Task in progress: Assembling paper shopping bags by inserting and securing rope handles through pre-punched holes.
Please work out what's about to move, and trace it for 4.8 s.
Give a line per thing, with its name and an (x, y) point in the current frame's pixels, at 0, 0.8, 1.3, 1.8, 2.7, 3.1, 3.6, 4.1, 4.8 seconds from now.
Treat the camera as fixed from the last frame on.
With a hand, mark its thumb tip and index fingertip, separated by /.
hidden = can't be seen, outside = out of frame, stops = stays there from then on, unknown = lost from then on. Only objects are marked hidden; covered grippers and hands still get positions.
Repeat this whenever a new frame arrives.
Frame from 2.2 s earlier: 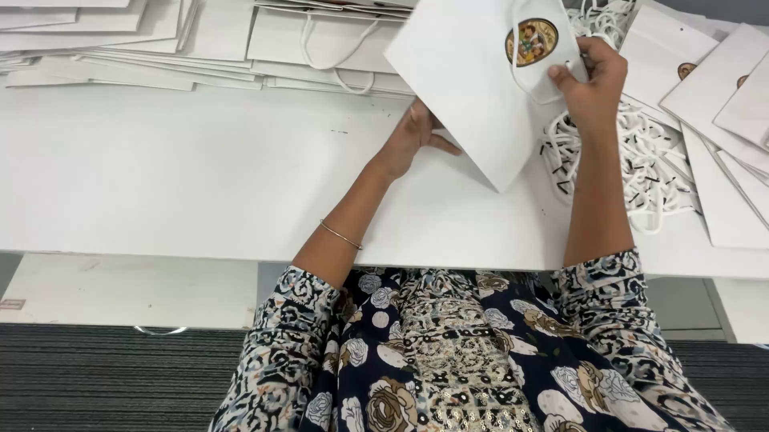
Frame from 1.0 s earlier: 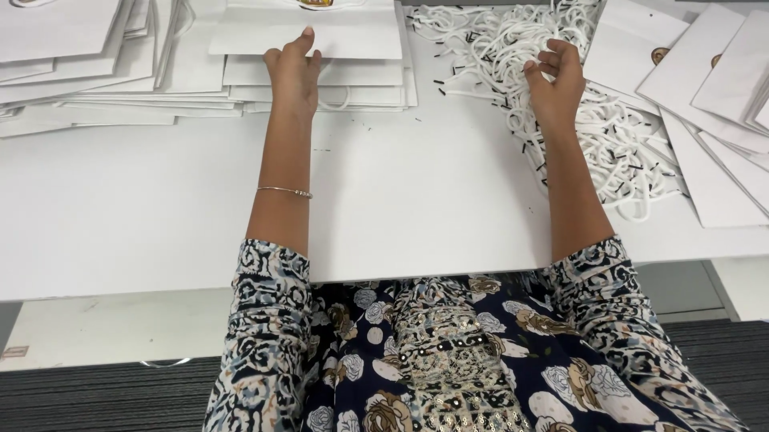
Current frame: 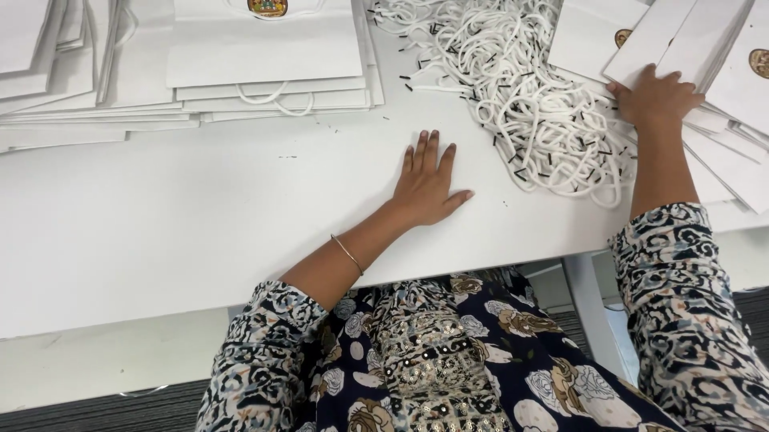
white paper bag with round logo: (743, 74) (734, 98) (713, 85) (639, 94) (425, 118) (387, 194) (398, 199) (412, 199) (408, 209)
white rope handle with black tips: hidden hidden hidden hidden hidden hidden hidden (535, 129) (439, 142)
left hand: (470, 193)/(450, 145) (466, 190)/(446, 144) (463, 187)/(443, 141) (466, 187)/(446, 142) (326, 88)/(314, 66) (336, 156)/(291, 110) (371, 204)/(347, 142) (386, 203)/(363, 140) (384, 186)/(362, 155)
right hand: (606, 85)/(653, 65) (687, 42)/(695, 51) (717, 94)/(748, 111) unknown

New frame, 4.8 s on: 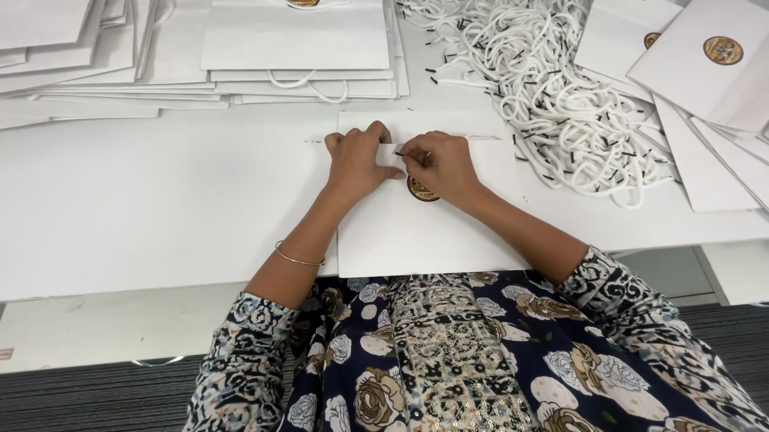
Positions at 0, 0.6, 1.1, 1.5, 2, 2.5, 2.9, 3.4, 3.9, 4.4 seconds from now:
white rope handle with black tips: (463, 138) (470, 146) (469, 143) (462, 142) (457, 142) (403, 149) (407, 137) (444, 168) (448, 189) (448, 171)
left hand: (404, 180)/(385, 148) (394, 167)/(398, 152) (401, 150)/(399, 148) (390, 150)/(395, 142) (379, 139)/(372, 125) (376, 145)/(380, 135) (384, 140)/(394, 122) (432, 207)/(425, 160) (452, 233)/(428, 154) (437, 187)/(438, 152)
right hand: (405, 159)/(403, 151) (398, 167)/(407, 148) (397, 168)/(406, 146) (395, 172)/(402, 152) (397, 163)/(403, 151) (412, 140)/(411, 139) (411, 132)/(414, 128) (456, 101)/(458, 102) (452, 126)/(447, 125) (464, 107)/(463, 101)

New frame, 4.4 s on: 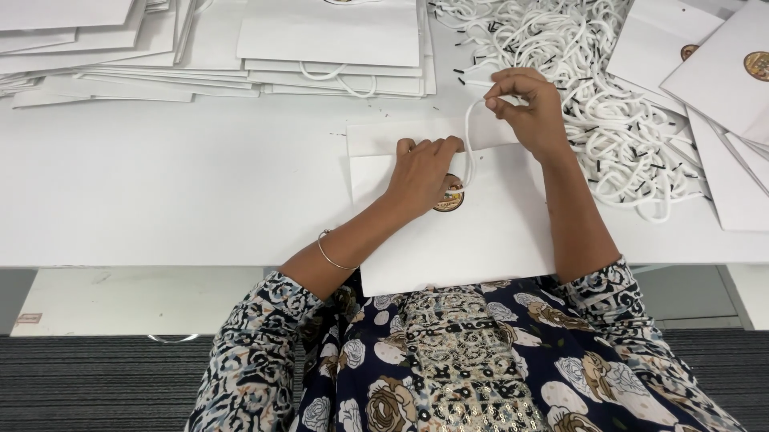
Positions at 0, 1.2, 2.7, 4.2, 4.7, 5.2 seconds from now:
white paper bag with round logo: (452, 210) (443, 186) (444, 187) (443, 187) (449, 186) (466, 177)
left hand: (455, 183)/(459, 148) (458, 152)/(454, 128) (446, 145)/(451, 144) (447, 147)/(456, 144) (455, 145)/(458, 134) (451, 148)/(450, 120)
right hand: (488, 104)/(488, 97) (478, 135)/(481, 128) (466, 143)/(465, 131) (472, 152)/(472, 121) (475, 150)/(490, 134) (497, 132)/(515, 126)

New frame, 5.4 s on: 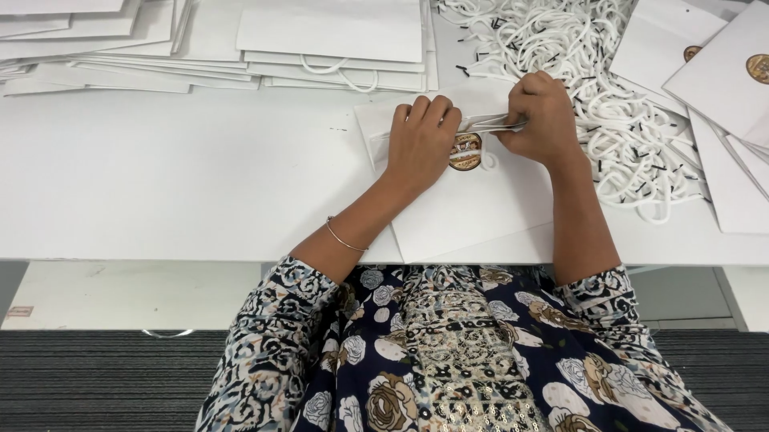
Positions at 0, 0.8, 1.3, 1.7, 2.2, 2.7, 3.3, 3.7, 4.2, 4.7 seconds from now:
white paper bag with round logo: (464, 176) (463, 185) (459, 177) (437, 143) (438, 141) (433, 142) (436, 141) (437, 140) (439, 144) (435, 146)
left hand: (450, 134)/(453, 118) (432, 133)/(388, 142) (397, 108)/(377, 97) (368, 58)/(358, 63) (413, 121)/(420, 98) (410, 108)/(420, 94) (422, 118)/(425, 115) (438, 169)/(428, 122) (443, 176)/(430, 123) (444, 179)/(429, 125)
right hand: (501, 130)/(517, 125) (498, 151)/(511, 135) (491, 149)/(510, 134) (475, 123)/(484, 120) (480, 120)/(482, 116) (475, 118)/(477, 111) (462, 132)/(463, 120) (469, 134)/(466, 118) (516, 94)/(506, 79) (576, 20)/(577, 9)

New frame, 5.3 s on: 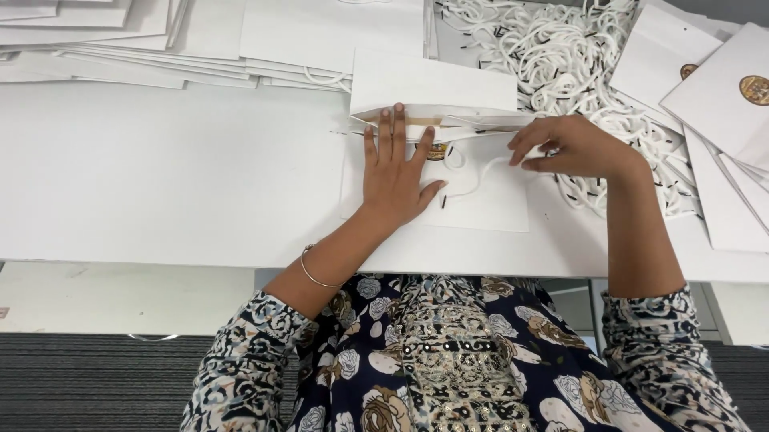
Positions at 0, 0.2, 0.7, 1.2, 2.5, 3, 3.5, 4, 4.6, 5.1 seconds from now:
white rope handle with black tips: (483, 172) (473, 174) (469, 169) (456, 125) (449, 125) (453, 107) (466, 71) (477, 85) (470, 87) (473, 90)
left hand: (441, 183)/(429, 127) (443, 183)/(430, 127) (439, 182)/(430, 125) (446, 181)/(431, 126) (445, 182)/(430, 127) (445, 184)/(430, 128) (437, 187)/(429, 133) (437, 190)/(447, 118) (435, 189)/(446, 130) (434, 190)/(445, 131)
right hand: (529, 161)/(514, 156) (504, 173)/(497, 163) (451, 164)/(447, 159) (417, 92)/(410, 92) (411, 110)/(409, 105) (439, 71)/(437, 85) (496, 43)/(479, 43) (497, 88)/(491, 76) (480, 106)/(480, 99) (479, 109)/(476, 107)

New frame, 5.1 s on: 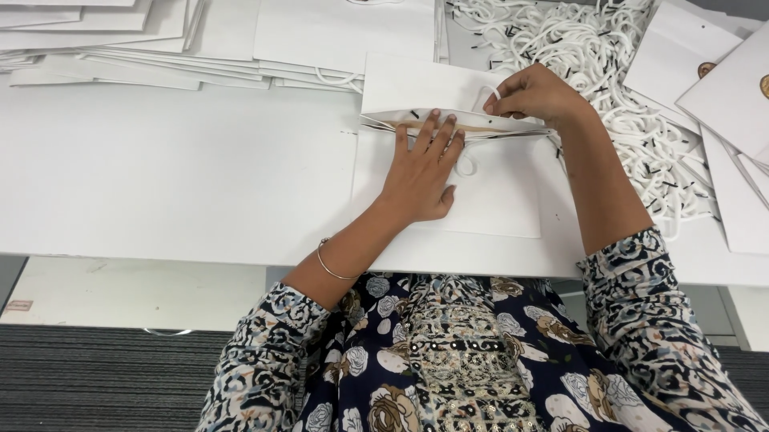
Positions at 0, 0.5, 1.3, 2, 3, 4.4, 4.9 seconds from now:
white paper bag with round logo: (447, 152) (447, 153) (448, 153) (445, 152) (452, 168) (385, 88) (386, 86)
white rope handle with black tips: (487, 91) (488, 98) (492, 100) (480, 98) (478, 117) hidden hidden
left hand: (446, 190)/(457, 132) (446, 190)/(457, 132) (446, 190)/(456, 133) (446, 189)/(453, 132) (450, 188)/(460, 126) (372, 113)/(349, 122) (351, 95)/(352, 106)
right hand: (492, 111)/(490, 108) (496, 130)/(491, 122) (501, 130)/(490, 120) (484, 113)/(501, 125) (489, 147)/(486, 130) (430, 75)/(482, 55) (439, 61)/(448, 74)

